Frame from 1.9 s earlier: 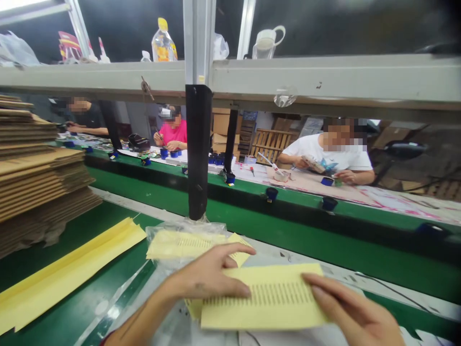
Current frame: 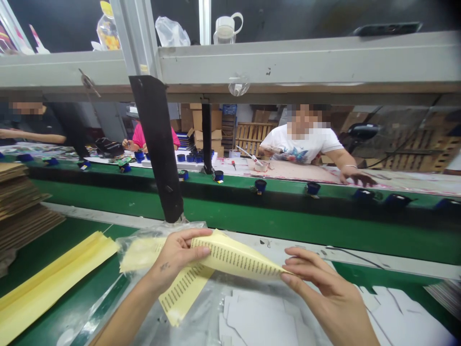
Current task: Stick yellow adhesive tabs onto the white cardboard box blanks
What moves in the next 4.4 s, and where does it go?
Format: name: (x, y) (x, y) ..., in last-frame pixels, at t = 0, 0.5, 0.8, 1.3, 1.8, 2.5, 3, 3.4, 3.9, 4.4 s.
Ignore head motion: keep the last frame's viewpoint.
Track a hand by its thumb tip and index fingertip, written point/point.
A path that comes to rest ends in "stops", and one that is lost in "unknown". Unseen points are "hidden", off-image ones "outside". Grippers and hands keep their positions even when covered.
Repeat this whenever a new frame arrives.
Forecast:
yellow sheet of adhesive tabs: (243, 261) (227, 286) (224, 288) (241, 282) (246, 299) (247, 288) (248, 284) (250, 284) (260, 295) (267, 291)
left hand: (212, 247)/(211, 233) (248, 291)/(256, 298) (234, 289)/(249, 302) (232, 273)/(234, 285) (247, 294)/(249, 301) (241, 286)/(236, 295) (239, 285)/(236, 280) (242, 289)/(238, 281) (227, 270)/(228, 279) (218, 255)/(211, 268)
right hand: (285, 273)/(284, 276) (267, 304)/(262, 307) unknown

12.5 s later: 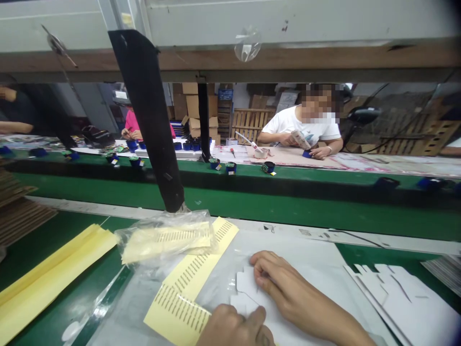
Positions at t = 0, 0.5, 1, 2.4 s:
yellow sheet of adhesive tabs: (198, 324) (199, 323) (199, 324) (212, 325)
left hand: (252, 328)/(258, 336) (253, 328)/outside (252, 328)/(258, 344) (262, 315)/(261, 335)
right hand: (261, 273)/(261, 284) (260, 274)/(259, 286) (260, 276)/(258, 286) (340, 292)/(332, 276)

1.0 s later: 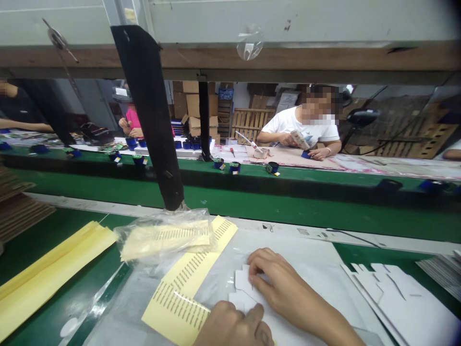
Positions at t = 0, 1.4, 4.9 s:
yellow sheet of adhesive tabs: (197, 321) (210, 322) hidden
white cardboard box blank: hidden (281, 316) (271, 318)
left hand: (250, 325)/(255, 340) (259, 312)/(258, 331) unknown
right hand: (257, 274)/(256, 283) (335, 290)/(328, 274) (270, 317)/(265, 290)

